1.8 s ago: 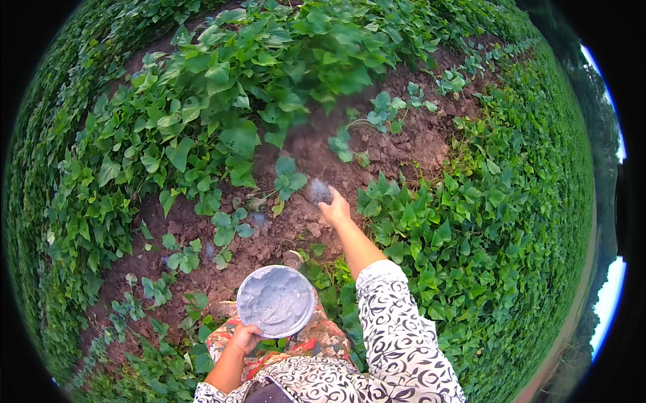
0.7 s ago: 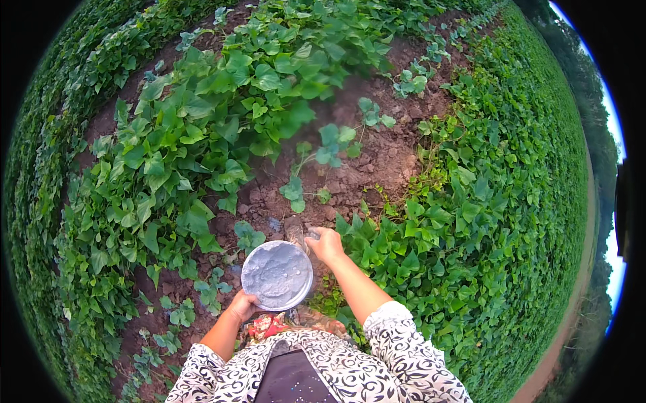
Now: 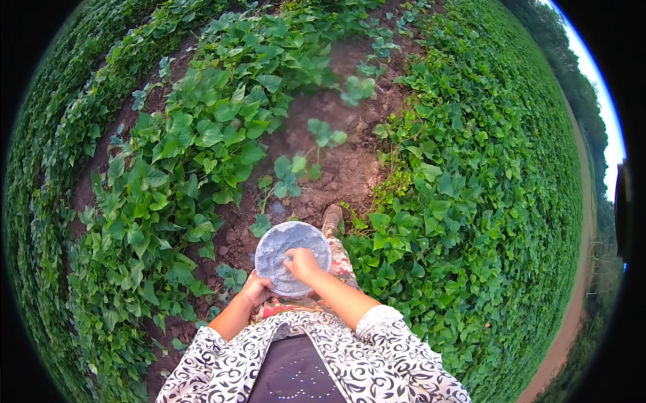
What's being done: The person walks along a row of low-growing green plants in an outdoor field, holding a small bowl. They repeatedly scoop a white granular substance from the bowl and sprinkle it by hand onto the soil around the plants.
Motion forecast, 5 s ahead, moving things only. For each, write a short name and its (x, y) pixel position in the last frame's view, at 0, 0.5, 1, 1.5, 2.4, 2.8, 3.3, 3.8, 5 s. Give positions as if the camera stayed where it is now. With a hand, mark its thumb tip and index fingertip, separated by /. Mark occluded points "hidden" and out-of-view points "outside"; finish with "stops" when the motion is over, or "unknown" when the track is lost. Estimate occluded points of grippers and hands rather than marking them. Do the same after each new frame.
small white bowl of grey-white powder: (293, 259) (299, 238) (316, 234) (349, 196) (370, 176) (393, 138) (368, 108) (393, 81) (401, 68)
left hand: (272, 285)/(278, 270) (290, 266)/(292, 252) (313, 260)/(309, 248) (339, 220)/(338, 209) (364, 197)/(363, 189) (382, 154)/(382, 146) (360, 114)/(358, 113) (383, 84)/(383, 84) (401, 70)/(397, 72)
right hand: (282, 263)/(286, 254) (334, 183)/(334, 182) (323, 151)/(325, 143) (344, 191)/(347, 186) (375, 148)/(374, 148) (388, 137)/(387, 131) (394, 92)/(398, 92) (391, 77)/(392, 78) (407, 53)/(406, 55)

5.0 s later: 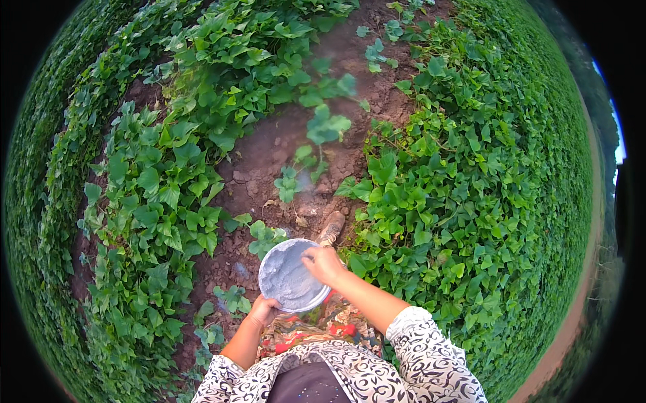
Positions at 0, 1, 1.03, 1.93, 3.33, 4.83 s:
small white bowl of grey-white powder: (295, 275) (372, 186) (373, 182) (362, 134) (404, 64) (360, 30)
left hand: (279, 305)/(284, 287) (355, 217)/(357, 200) (356, 211)/(358, 195) (352, 157)/(350, 147) (396, 73)/(395, 73) (353, 23)/(351, 27)
right hand: (303, 257)/(306, 251) (382, 170)/(380, 168) (384, 160)/(382, 159) (369, 124)/(371, 122) (398, 59)/(397, 57) (388, 35)/(388, 36)

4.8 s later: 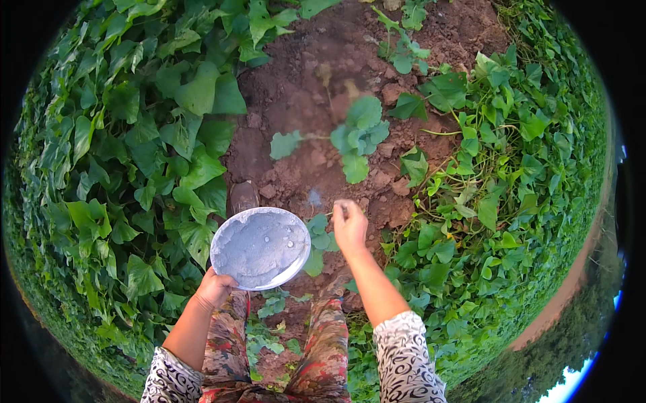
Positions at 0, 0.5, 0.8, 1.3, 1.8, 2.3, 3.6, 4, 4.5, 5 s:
small white bowl of grey-white powder: (260, 248) (282, 217) (306, 204) (302, 225) (255, 228) (310, 188) (520, 85) (472, 15) outside hidden
left hand: (235, 283)/(238, 260) (251, 264)/(256, 235) (272, 253)/(281, 222) (268, 266)/(277, 237) (223, 269)/(232, 244) (246, 258)/(265, 211) (522, 107)/(510, 92) (460, 2)/(453, 8) outside unknown
right hand: (336, 207)/(338, 206) (264, 235)/(275, 224) (309, 225)/(309, 211) (346, 190)/(343, 183) (321, 131)/(327, 125) (259, 208)/(275, 183) (534, 82)/(527, 75) (508, 15)/(502, 17) outside unknown

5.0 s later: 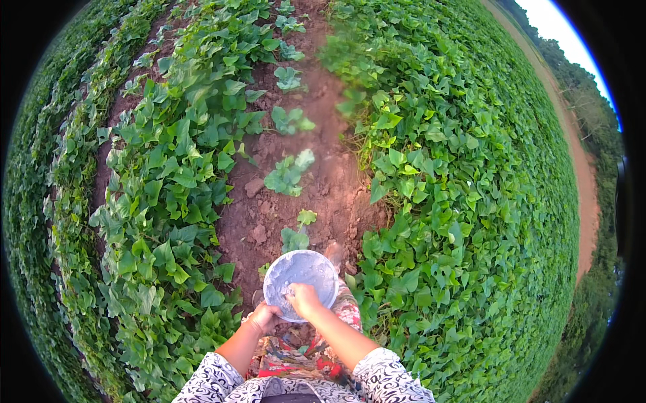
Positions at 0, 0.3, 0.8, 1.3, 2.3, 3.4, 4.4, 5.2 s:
small white bowl of grey-white powder: (301, 285) (308, 249) (324, 220) (296, 207) (360, 131) (324, 98) (322, 87) (320, 39)
left hand: (281, 312)/(286, 298) (294, 275)/(297, 262) (317, 244)/(317, 234) (283, 225)/(284, 218) (356, 151)/(355, 145) (321, 110)/(319, 107) (326, 90)/(321, 95) (322, 43)/(320, 45)
right hand: (288, 296)/(290, 290) (307, 253)/(304, 250) (325, 141)/(323, 141) (300, 132)/(302, 131) (360, 125)/(357, 125) (321, 95)/(322, 93) (315, 56)/(314, 57) (323, 25)/(322, 26)

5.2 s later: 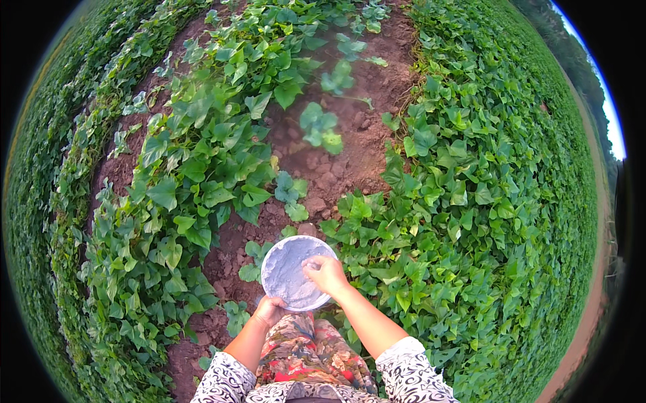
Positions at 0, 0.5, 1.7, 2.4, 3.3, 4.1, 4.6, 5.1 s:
small white bowl of grey-white powder: (300, 273) (296, 246) (345, 169) (387, 131) (387, 124) (394, 59) (368, 50) (378, 43)
left hand: (284, 304)/(291, 288) (279, 272)/(284, 259) (344, 189)/(341, 185) (382, 147)/(378, 143) (391, 137)/(385, 137) (390, 64)/(388, 65) (361, 51)/(360, 54) (371, 43)/(371, 47)
right hand: (305, 269)/(305, 264) (313, 220)/(315, 222) (370, 104)/(368, 106) (381, 116)/(382, 114) (387, 66)/(386, 66) (393, 52)/(389, 53) (379, 17)/(379, 19) (382, 29)/(383, 31)

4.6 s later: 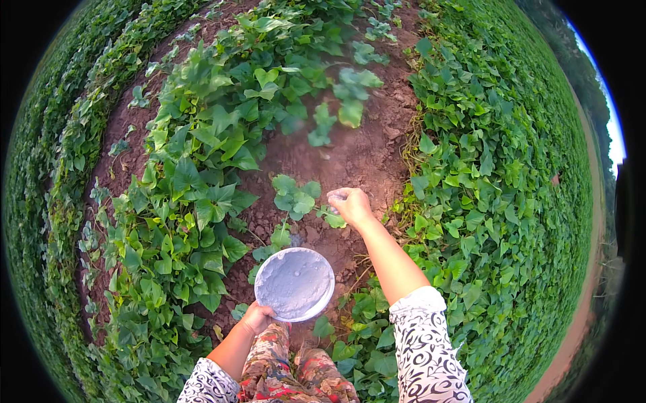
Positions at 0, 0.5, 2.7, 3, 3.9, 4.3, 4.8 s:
small white bowl of grey-white powder: (294, 284) (309, 280) (399, 93) (391, 88) (424, 73) (406, 79) (396, 106)
left hand: (274, 314)/(280, 298) (287, 310)/(294, 293) (393, 105)/(392, 103) (388, 98)/(384, 97) (429, 81)/(421, 81) (414, 87)/(407, 87) (407, 113)/(398, 116)
right hand: (328, 202)/(329, 196) (315, 270)/(320, 260) (407, 85)/(404, 89) (410, 56)/(407, 59) (418, 64)/(415, 63) (406, 52)/(403, 53) (375, 61)/(374, 61)

